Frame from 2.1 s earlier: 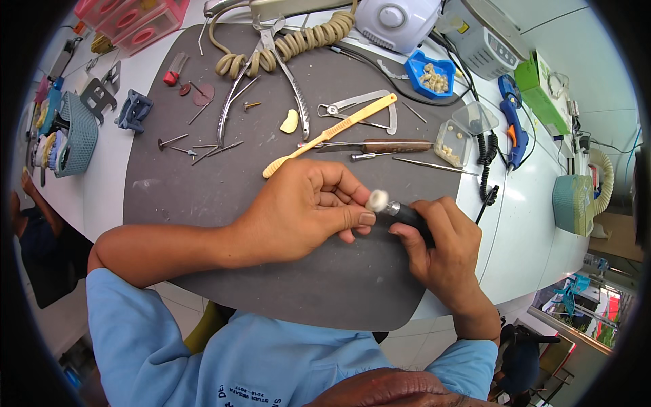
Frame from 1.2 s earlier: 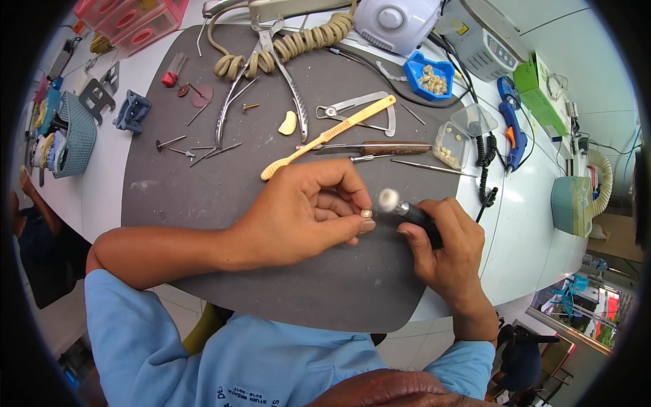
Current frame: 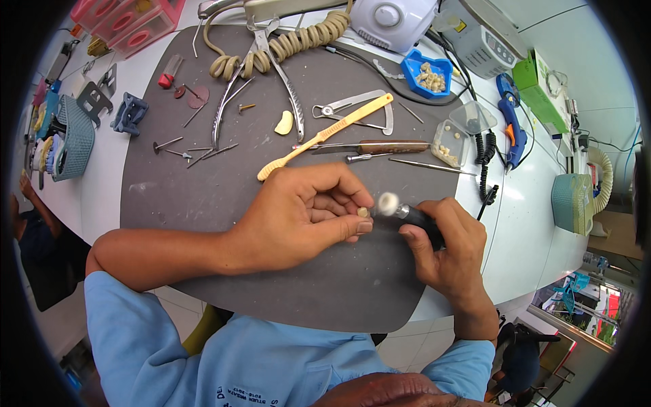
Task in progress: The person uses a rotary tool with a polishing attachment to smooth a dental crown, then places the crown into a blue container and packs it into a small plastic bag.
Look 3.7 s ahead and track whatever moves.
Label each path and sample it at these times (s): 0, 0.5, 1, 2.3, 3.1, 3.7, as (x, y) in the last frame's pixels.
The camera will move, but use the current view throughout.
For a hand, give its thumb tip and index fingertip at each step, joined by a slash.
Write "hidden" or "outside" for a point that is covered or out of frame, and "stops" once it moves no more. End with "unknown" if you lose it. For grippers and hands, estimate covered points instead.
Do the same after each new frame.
black rotary polishing handpiece: (419, 219) (411, 225) (410, 226) (413, 233) stops
left hand: (360, 226)/(366, 205) (360, 227)/(365, 206) (360, 225)/(367, 208) (358, 231)/(365, 217) stops
right hand: (395, 228)/(419, 213) (389, 238)/(413, 220) (389, 239)/(412, 222) (394, 242)/(413, 227) stops

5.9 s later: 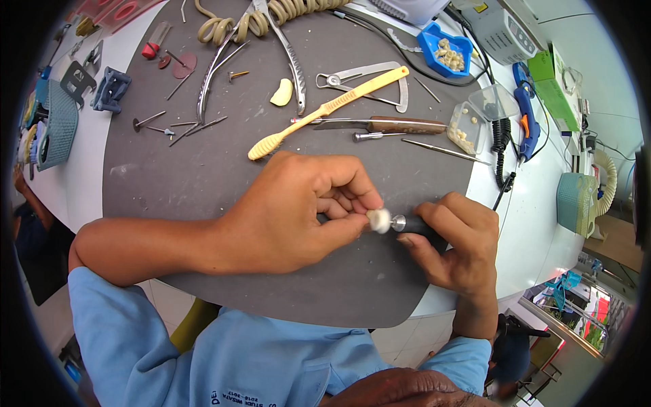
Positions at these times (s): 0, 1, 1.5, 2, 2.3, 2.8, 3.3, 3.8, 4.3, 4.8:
black rotary polishing handpiece: (419, 226) (421, 226) (420, 225) (418, 226) (425, 224) (420, 223) (428, 212) (401, 208) (408, 234) (407, 239)
small ivory dental crown: (370, 215) (371, 215) (370, 215) (370, 215) (372, 214) (369, 214) (368, 200) (426, 125) hidden hidden
left hand: (360, 221)/(367, 209) (360, 221)/(367, 210) (361, 222)/(368, 211) (360, 222)/(368, 209) (360, 222)/(366, 208) (359, 222)/(366, 208) (359, 210)/(364, 198) (417, 137)/(414, 123) (458, 125)/(466, 116) (449, 129)/(459, 123)
right hand: (401, 238)/(423, 221) (402, 237)/(424, 222) (401, 238)/(423, 221) (401, 237)/(422, 221) (406, 235)/(428, 220) (398, 238)/(421, 221) (408, 224)/(433, 212) (399, 223)/(419, 206) (407, 244)/(406, 218) (417, 244)/(404, 215)

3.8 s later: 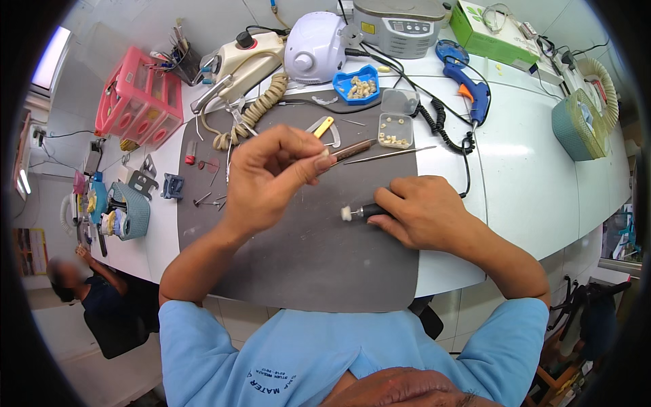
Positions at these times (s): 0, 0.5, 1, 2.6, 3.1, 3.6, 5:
black rotary polishing handpiece: (378, 212) (389, 229) (388, 232) (395, 194) stops
left hand: (323, 162)/(317, 156) (381, 134)/(384, 124) (385, 139)/(390, 130) unknown
right hand: (375, 222)/(389, 205) (388, 236)/(375, 215) (394, 233)/(370, 214) (287, 203)/(265, 157) (260, 282)/(233, 227) (270, 267)/(258, 237) (275, 306)/(257, 261)

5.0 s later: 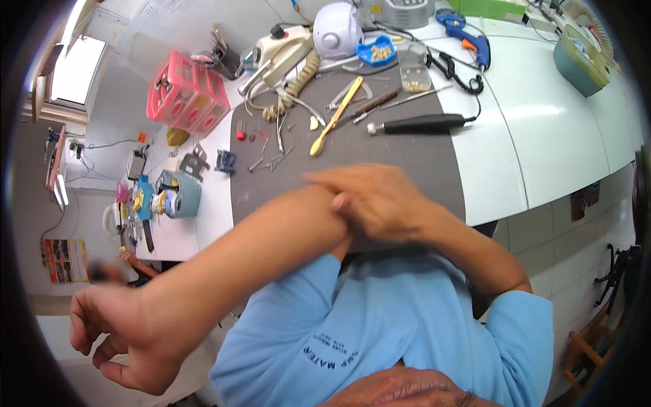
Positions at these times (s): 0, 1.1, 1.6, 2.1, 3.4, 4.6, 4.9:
small blue plastic tray: (377, 51) (377, 51) (377, 51) (377, 51) (372, 57) (372, 65) (376, 59)
clear plastic box with hinged lid: (415, 75) (415, 75) (415, 75) (415, 75) (419, 89) (411, 77) (414, 78)
pile of ivory dental crowns: (380, 53) (380, 53) (380, 53) (380, 53) (376, 59) (373, 67) (379, 62)
left hand: (110, 373)/(105, 367) (115, 401)/(108, 393) outside (88, 318)/(52, 305) (373, 77)/(363, 68) (369, 89)/(363, 64) (375, 85)/(367, 55)
right hand: (325, 219)/(308, 188) (319, 155)/(304, 123) (281, 242)/(243, 185) (426, 157)/(414, 142) (435, 60)/(427, 51) (414, 57)/(409, 49) (432, 44)/(430, 35)

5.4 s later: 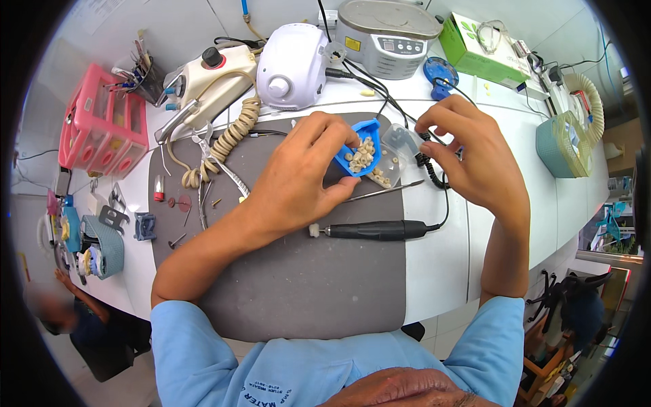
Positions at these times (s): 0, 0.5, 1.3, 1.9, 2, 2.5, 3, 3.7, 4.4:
small blue plastic tray: (359, 149) (366, 148) (380, 149) (378, 151) (377, 150) (380, 155) (348, 136) (310, 121) (306, 119)
pile of ivory dental crowns: (361, 156) (366, 156) (380, 162) (391, 166) (391, 165) (385, 168) (380, 170) (374, 168) (373, 168)
left hand: (346, 178)/(350, 144) (350, 181)/(364, 154) (360, 188)/(384, 168) (358, 185)/(380, 168) (360, 186)/(379, 168) (353, 193)/(383, 183) (337, 167)/(355, 126) (317, 138)/(323, 107) (331, 150)/(335, 126)
right hand: (428, 142)/(429, 127) (420, 144)/(419, 132) (412, 149)/(414, 137) (414, 156)/(412, 138) (415, 155)/(413, 139) (413, 152)/(410, 135) (413, 153)/(410, 137) (401, 168)/(403, 164) (387, 173)/(396, 175)

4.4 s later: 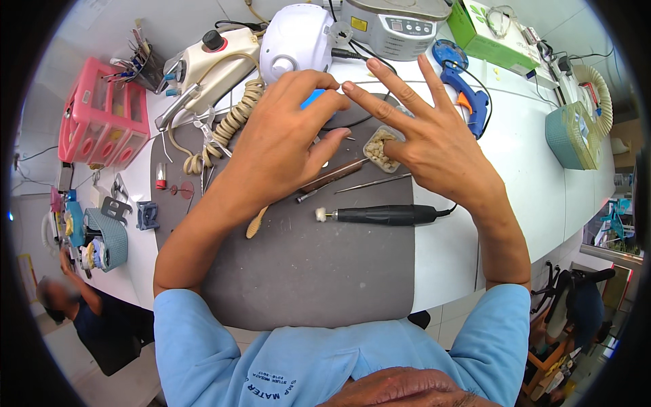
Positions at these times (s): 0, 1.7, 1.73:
left hand: (339, 131)/(342, 106) (353, 181)/(374, 156) (353, 182)/(374, 156)
right hand: (397, 156)/(405, 158) (401, 117)/(395, 109) (412, 109)/(404, 101)

